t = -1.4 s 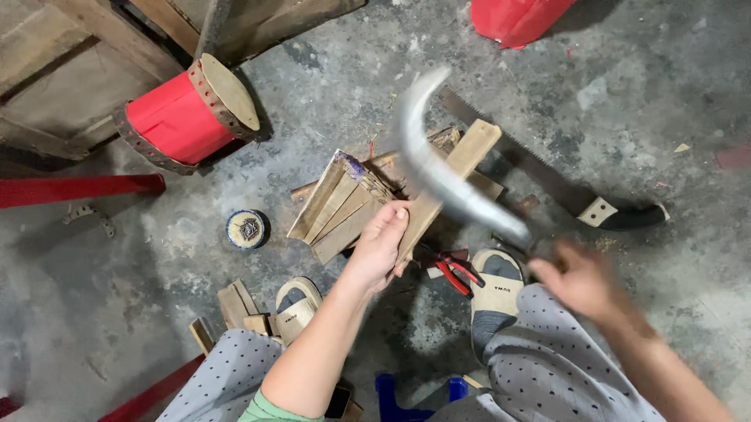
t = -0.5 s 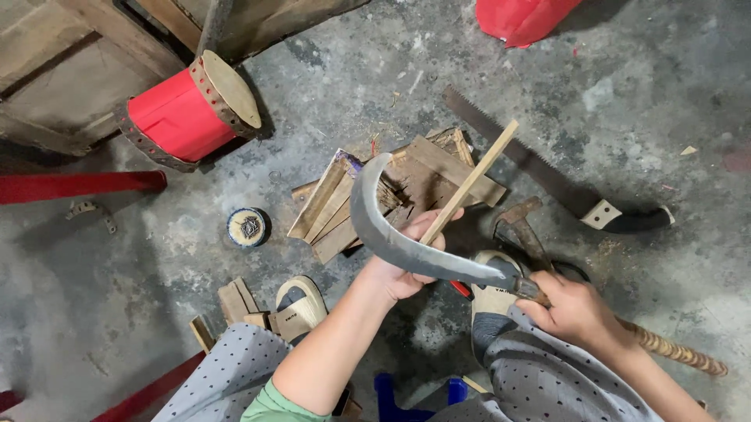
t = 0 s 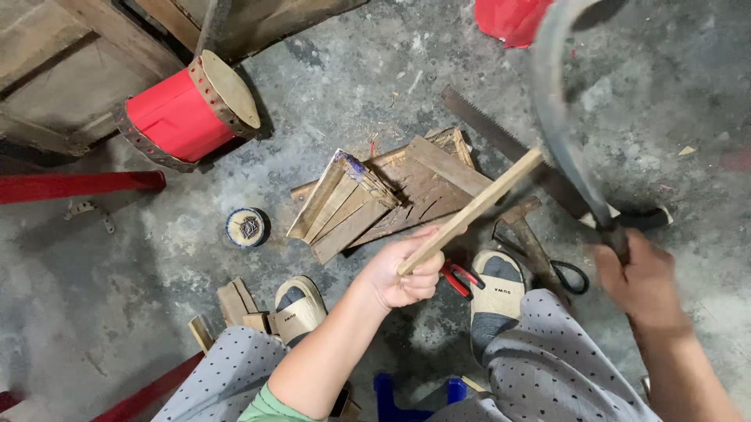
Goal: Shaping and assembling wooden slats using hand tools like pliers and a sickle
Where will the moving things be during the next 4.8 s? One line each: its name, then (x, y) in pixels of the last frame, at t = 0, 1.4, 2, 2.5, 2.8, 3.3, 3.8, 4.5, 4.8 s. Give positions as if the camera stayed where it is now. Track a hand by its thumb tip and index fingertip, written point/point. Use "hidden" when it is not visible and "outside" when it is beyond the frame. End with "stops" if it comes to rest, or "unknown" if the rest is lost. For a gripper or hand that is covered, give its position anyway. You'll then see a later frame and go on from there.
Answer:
curved sickle with wooden handle: (573, 170) (447, 260) (489, 205) (535, 180) (478, 224) (536, 182) (501, 206) (458, 250) (465, 245)
long pale wooden slat: (471, 211) (464, 179) (459, 194) (452, 206) (459, 196) (449, 205) (455, 195) stops
left hand: (438, 241)/(458, 228) (425, 213)/(446, 204) (431, 230)/(435, 217) (429, 232)/(439, 215) (429, 228)/(421, 235) (423, 232)/(428, 224) (414, 221)/(433, 203) (416, 217)/(429, 198) (417, 220)/(430, 214)
right hand: (602, 248)/(619, 245) (519, 305)/(533, 290) (550, 273)/(551, 266) (572, 257)/(589, 265) (539, 279)/(545, 284) (570, 257)/(586, 266) (555, 271)/(563, 257) (524, 302)/(540, 284) (521, 311)/(535, 287)

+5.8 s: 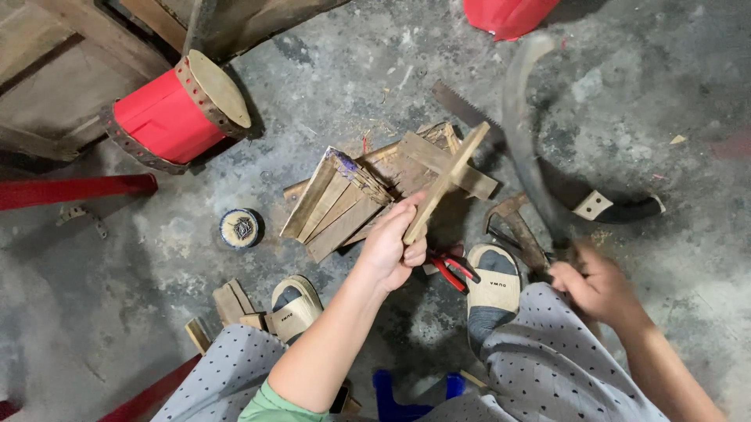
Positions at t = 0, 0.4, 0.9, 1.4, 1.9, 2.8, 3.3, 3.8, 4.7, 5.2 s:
curved sickle with wooden handle: (535, 190) (460, 251) (453, 256) (513, 211) (488, 221) (539, 193) (517, 200) (528, 191) (482, 215) (467, 236)
long pale wooden slat: (446, 183) (451, 167) (461, 173) (470, 186) (467, 187) (462, 198) (466, 195) (468, 195) (467, 188) (465, 185)
left hand: (412, 209)/(427, 194) (417, 194)/(434, 186) (423, 202)/(437, 194) (429, 211)/(450, 203) (425, 213)/(448, 204) (428, 219)/(446, 208) (427, 214)/(442, 203) (432, 216)/(446, 204) (432, 213)/(445, 202) (432, 219)/(438, 213)
right hand: (553, 269)/(556, 266) (526, 293)/(529, 271) (519, 290)/(530, 271) (561, 269)/(565, 262) (541, 280)/(542, 269) (563, 256)/(552, 288) (553, 257)/(538, 267) (561, 244)/(543, 241) (533, 278)/(525, 268) (518, 286)/(506, 271)

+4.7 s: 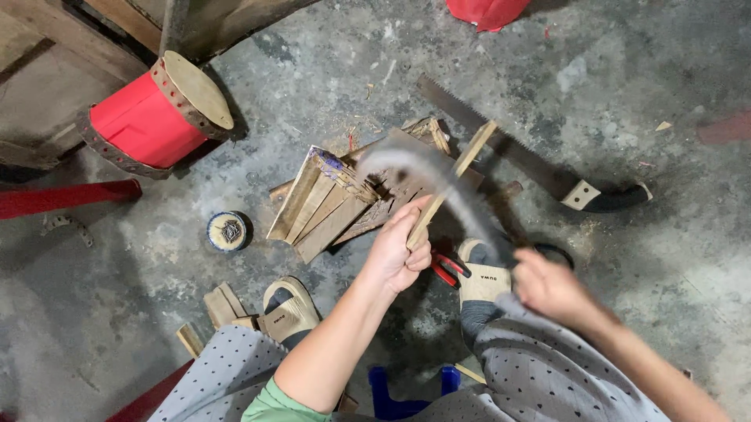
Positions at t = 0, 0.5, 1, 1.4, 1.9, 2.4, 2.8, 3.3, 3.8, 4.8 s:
curved sickle with wooden handle: (469, 209) (455, 230) (459, 214) (474, 201) (457, 181) (457, 180) (460, 183) (547, 156) (527, 195) (522, 195)
long pale wooden slat: (451, 183) (449, 180) (450, 177) (461, 193) (485, 198) (487, 196) (491, 198) (457, 193) stops
left hand: (417, 209)/(430, 198) (417, 216)/(423, 209) (415, 211)/(425, 201) (426, 219)/(441, 209) (446, 238)/(455, 219) (449, 242)/(455, 219) (450, 243)/(457, 222) (424, 218)/(436, 212) (424, 215)/(443, 207) (422, 225)/(434, 218)
right hand: (521, 270)/(513, 260) (506, 279)/(495, 264) (510, 275)/(501, 252) (501, 271)/(514, 241) (476, 261)/(477, 252) (479, 262)/(481, 260) (480, 261)/(488, 264) (509, 260)/(523, 231) (545, 266)/(547, 249) (549, 239)/(560, 239)

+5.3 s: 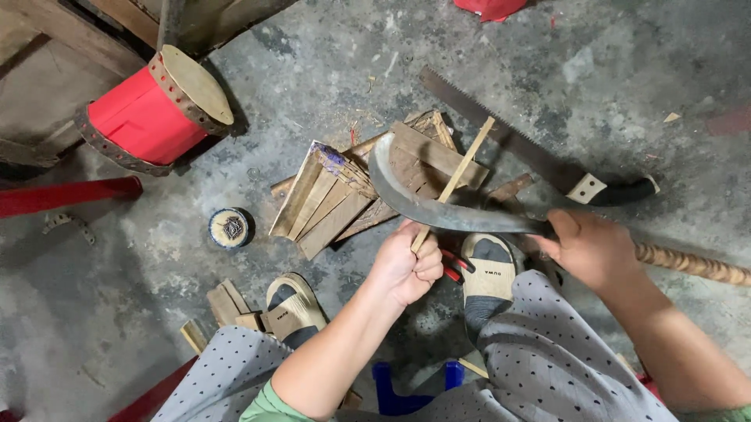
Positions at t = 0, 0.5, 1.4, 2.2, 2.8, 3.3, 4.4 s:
curved sickle with wooden handle: (483, 222) (492, 212) (485, 211) (524, 196) (493, 225) (476, 230) (494, 220)
long pale wooden slat: (454, 182) (452, 184) (457, 188) (460, 197) (455, 192) (454, 184) (453, 192)
left hand: (427, 227)/(413, 246) (417, 217)/(435, 209) (416, 220)/(431, 220) (420, 226)/(432, 219) (418, 222)/(430, 217) (417, 219)/(421, 228) (416, 220)/(428, 216)
right hand: (537, 241)/(562, 227) (535, 247)/(557, 236) (531, 244)/(555, 240) (541, 236)/(560, 218) (520, 266)/(533, 254) (521, 262)/(536, 239) (523, 253)/(547, 243)

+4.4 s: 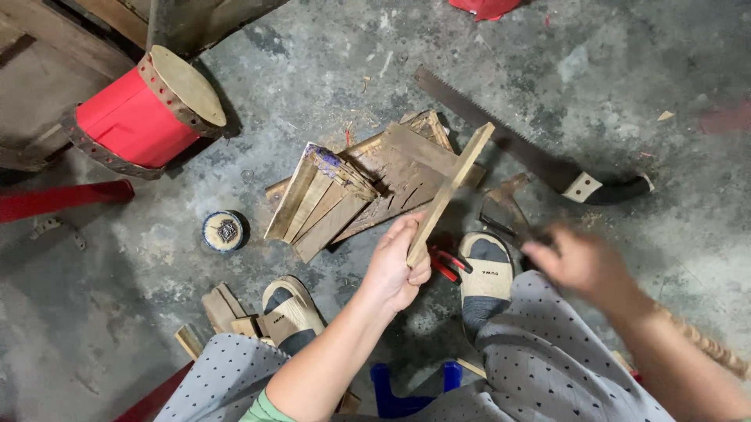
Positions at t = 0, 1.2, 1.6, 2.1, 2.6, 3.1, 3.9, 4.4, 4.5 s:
curved sickle with wooden handle: (490, 219) (483, 247) (513, 212) (527, 199) (555, 187) (580, 171) (481, 225) (452, 266) (464, 242)
left hand: (413, 221)/(425, 216) (409, 226)/(423, 218) (412, 222)/(429, 217) (415, 221)/(430, 220) (421, 225)/(439, 218) (440, 233)/(438, 216) (421, 215)/(430, 227) (420, 214)/(433, 218) (428, 227)/(432, 260)
right hand: (520, 253)/(543, 242) (505, 278)/(517, 261) (533, 242)/(544, 233) (538, 236)/(554, 224) (559, 221)/(573, 216) (580, 231)/(591, 216) (528, 271)/(538, 249) (507, 287)/(520, 264) (508, 269)/(523, 252)

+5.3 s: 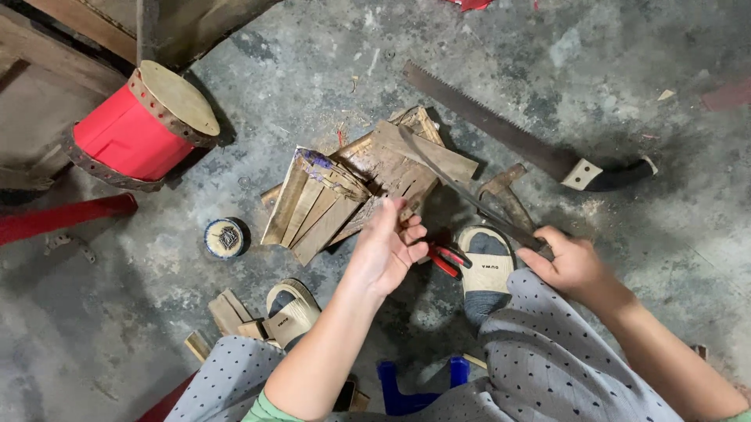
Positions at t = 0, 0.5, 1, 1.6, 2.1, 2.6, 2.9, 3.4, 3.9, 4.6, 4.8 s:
curved sickle with wooden handle: (479, 206) (480, 206) (472, 207) (446, 223) (447, 229) (451, 224) (448, 227) (454, 212) (450, 227) (454, 221) (436, 230)
left hand: (388, 200)/(404, 203) (413, 217)/(406, 207) (402, 211)/(396, 201) (386, 219)/(382, 213) (389, 226)/(388, 215) (392, 222)/(387, 210) (391, 220)/(385, 210) (389, 223)/(383, 211) (384, 223)/(380, 208) (385, 225)/(380, 211) (381, 227)/(376, 218)
right hand: (522, 253)/(535, 238) (521, 258)/(530, 244) (518, 259)/(520, 238) (496, 264)/(494, 246) (489, 265)/(489, 248) (487, 258)/(488, 246) (481, 262)/(483, 248) (484, 250)/(486, 233) (479, 268)/(480, 251) (484, 260)/(485, 244) (481, 267)/(481, 251)

